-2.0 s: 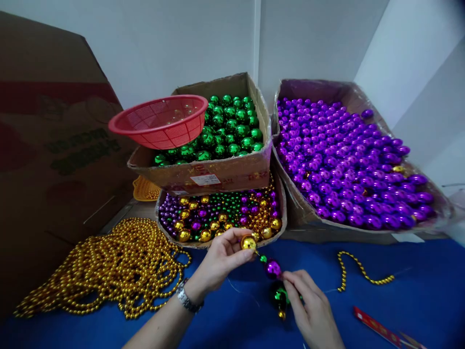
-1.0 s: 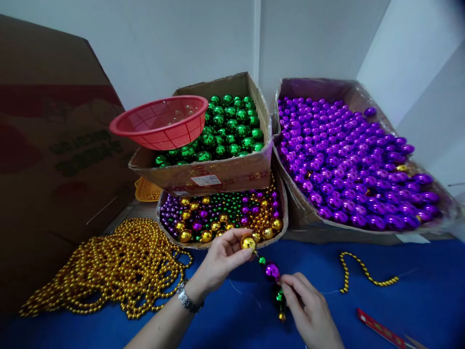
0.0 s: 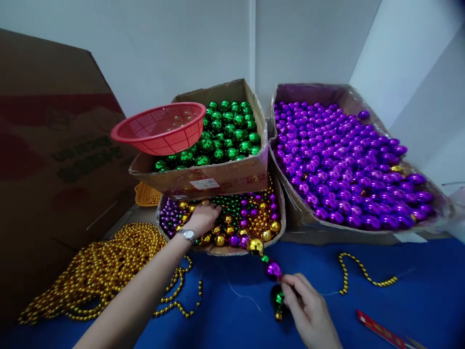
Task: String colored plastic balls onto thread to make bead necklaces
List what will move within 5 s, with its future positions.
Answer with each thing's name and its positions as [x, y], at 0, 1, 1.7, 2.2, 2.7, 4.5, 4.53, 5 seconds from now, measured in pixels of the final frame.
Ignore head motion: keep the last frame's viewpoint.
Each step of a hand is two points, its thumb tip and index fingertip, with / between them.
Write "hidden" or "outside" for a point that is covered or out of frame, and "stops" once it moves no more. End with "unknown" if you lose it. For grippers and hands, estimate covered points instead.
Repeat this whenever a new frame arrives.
partly strung bead necklace: [276, 286] [267, 284] [270, 300] [268, 303] [292, 299] [276, 290] [274, 290] [283, 280]
long threading needle: [279, 277] [272, 286] [258, 289] [258, 267] [300, 263] outside outside [290, 256]
gold ball: [256, 247] [244, 252] [253, 281] [265, 298] [289, 270] [280, 321] stops
small purple bead: hidden [234, 239] [244, 268] [270, 265] [297, 261] [290, 310] stops
left hand: [221, 216]/[223, 214] [232, 240]/[231, 234] [243, 260]/[242, 261] [253, 253]/[252, 251] [289, 278]/[292, 274] [273, 321]/[283, 310] [271, 328]/[281, 314] [291, 276]/[291, 268]
right hand: [287, 285]/[278, 285] [280, 294]/[271, 293] [281, 299]/[275, 290] [267, 280]/[258, 281] [297, 249]/[292, 253] [426, 293]/[416, 304] [426, 293]/[416, 304] [299, 270]/[298, 266]

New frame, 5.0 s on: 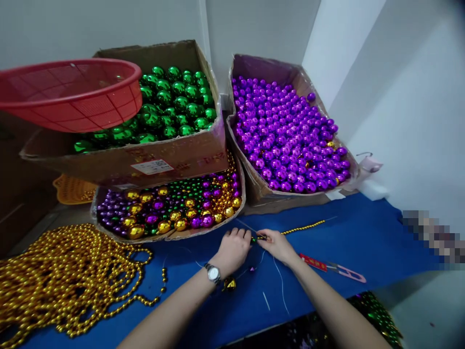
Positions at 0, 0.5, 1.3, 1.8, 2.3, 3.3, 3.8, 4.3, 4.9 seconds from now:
partly strung bead necklace: [243, 250] [237, 253] [217, 249] stops
long threading needle: [251, 229] [259, 223] [260, 212] hidden hidden [225, 245] [224, 246] [230, 253] [229, 257]
large green ball: hidden hidden hidden hidden [181, 174] [187, 225] [185, 226] [204, 242] [204, 244]
left hand: [250, 245]/[250, 238] [242, 241]/[249, 236] [220, 218]/[229, 203] [166, 146]/[158, 140] [171, 165]/[184, 152] [176, 217]/[190, 212] [175, 219]/[189, 215] [207, 246]/[208, 223] [206, 248]/[209, 226]
right hand: [257, 239]/[257, 235] [264, 235]/[267, 238] [274, 233]/[264, 237] unknown

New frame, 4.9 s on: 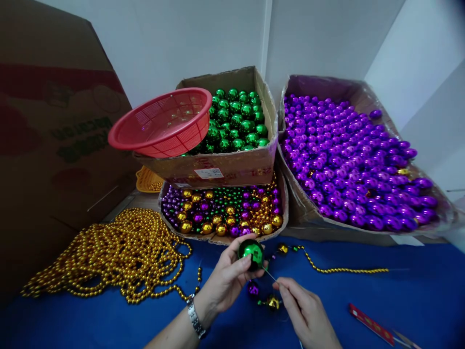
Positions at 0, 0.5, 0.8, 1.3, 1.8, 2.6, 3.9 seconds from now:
long threading needle: [270, 275] [274, 278] [292, 270] [287, 244] [283, 245] [283, 244] [273, 248]
large green ball: [251, 255] [263, 264] [286, 261] [295, 256] [292, 258] [291, 255] [284, 260]
left hand: [254, 260]/[256, 237] [270, 279]/[267, 245] [256, 239]/[264, 227] [244, 211]/[246, 208] [242, 215]/[248, 216] [255, 216]/[261, 218] [257, 223]/[258, 218]
right hand: [283, 290]/[274, 293] [283, 287]/[274, 287] [296, 281]/[291, 287] [306, 277]/[301, 285] [306, 279]/[295, 281] [304, 276]/[293, 274] [301, 282]/[293, 287]

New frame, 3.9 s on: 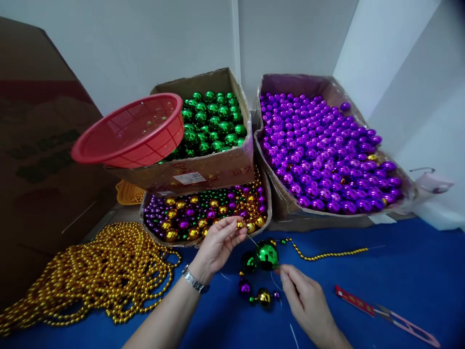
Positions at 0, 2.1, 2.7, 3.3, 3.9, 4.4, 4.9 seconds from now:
long threading needle: [257, 245] hidden [434, 222] [322, 218] [266, 244] [262, 247] [261, 249]
large green ball: [267, 256] [295, 291] [262, 295] [224, 299] stops
small gold bead: [240, 224] hidden hidden [255, 287] stops
purple ball: hidden hidden hidden hidden [241, 215] [239, 226] [237, 231]
left hand: [239, 224]/[240, 218] [311, 306]/[311, 281] [254, 286]/[259, 286] [251, 219]/[252, 216] [238, 210]/[240, 207] [237, 224]/[237, 217] [241, 235]/[239, 221]

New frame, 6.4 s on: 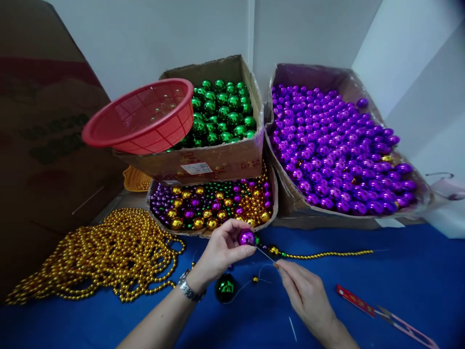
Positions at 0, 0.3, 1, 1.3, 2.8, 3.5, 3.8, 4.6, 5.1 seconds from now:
long threading needle: [266, 254] [267, 258] [263, 245] [263, 243] [259, 244] [259, 243] [259, 244] [269, 233] [262, 236]
purple ball: [246, 238] [251, 245] [273, 253] [273, 253] [271, 254] [272, 253] [270, 253] [281, 247] [275, 250]
small green bead: hidden hidden hidden hidden [242, 226] [242, 226] [247, 231] [272, 237] [265, 240]
gold ball: hidden hidden hidden hidden hidden hidden hidden [254, 215] [242, 221]
left hand: [256, 250]/[250, 229] [260, 259]/[257, 235] [235, 205]/[241, 205] [234, 204]/[238, 208] [245, 228]/[247, 222] [242, 225]/[243, 220] [251, 234]/[250, 226] [257, 218]/[260, 211] [238, 216]/[245, 210]
right hand: [285, 272]/[274, 265] [284, 273]/[272, 267] [289, 271]/[278, 265] [288, 269]/[278, 263] [289, 270]/[278, 263] [290, 271]/[279, 264] [287, 269]/[277, 261] [295, 263]/[285, 259] [290, 268]/[280, 262]

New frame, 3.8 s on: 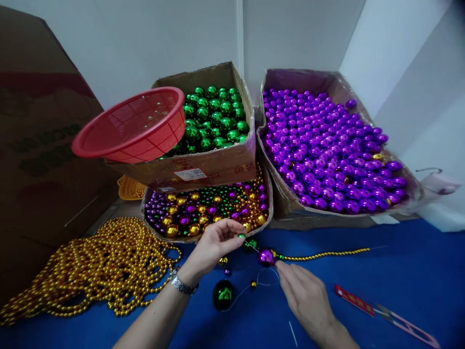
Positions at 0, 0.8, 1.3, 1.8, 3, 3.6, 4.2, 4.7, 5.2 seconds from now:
long threading needle: [256, 249] [265, 237] [258, 240] [255, 244] [260, 258] [259, 261] [267, 258] [260, 261] [260, 260]
purple ball: [267, 258] [277, 251] [271, 254] [270, 257] [266, 265] [265, 269] [272, 267] [265, 270] [266, 269]
small green bead: [241, 237] [268, 241] [261, 244] [259, 248] [257, 255] [257, 259] [265, 256] [259, 260] [259, 258]
gold ball: hidden [249, 219] [237, 226] [238, 231] [241, 243] [245, 247] [257, 244] [249, 248] [249, 248]
left hand: [245, 240]/[245, 231] [252, 223]/[255, 215] [232, 222]/[240, 215] [237, 226]/[244, 221] [243, 245]/[244, 231] [250, 252]/[248, 237] [215, 200]/[215, 197] unknown
right hand: [284, 273]/[274, 265] [291, 267]/[281, 262] [287, 272]/[277, 266] [287, 273]/[277, 265] [281, 277]/[273, 274] [271, 276]/[264, 272] [277, 274]/[274, 285] [271, 275]/[267, 284] [274, 276]/[268, 281]

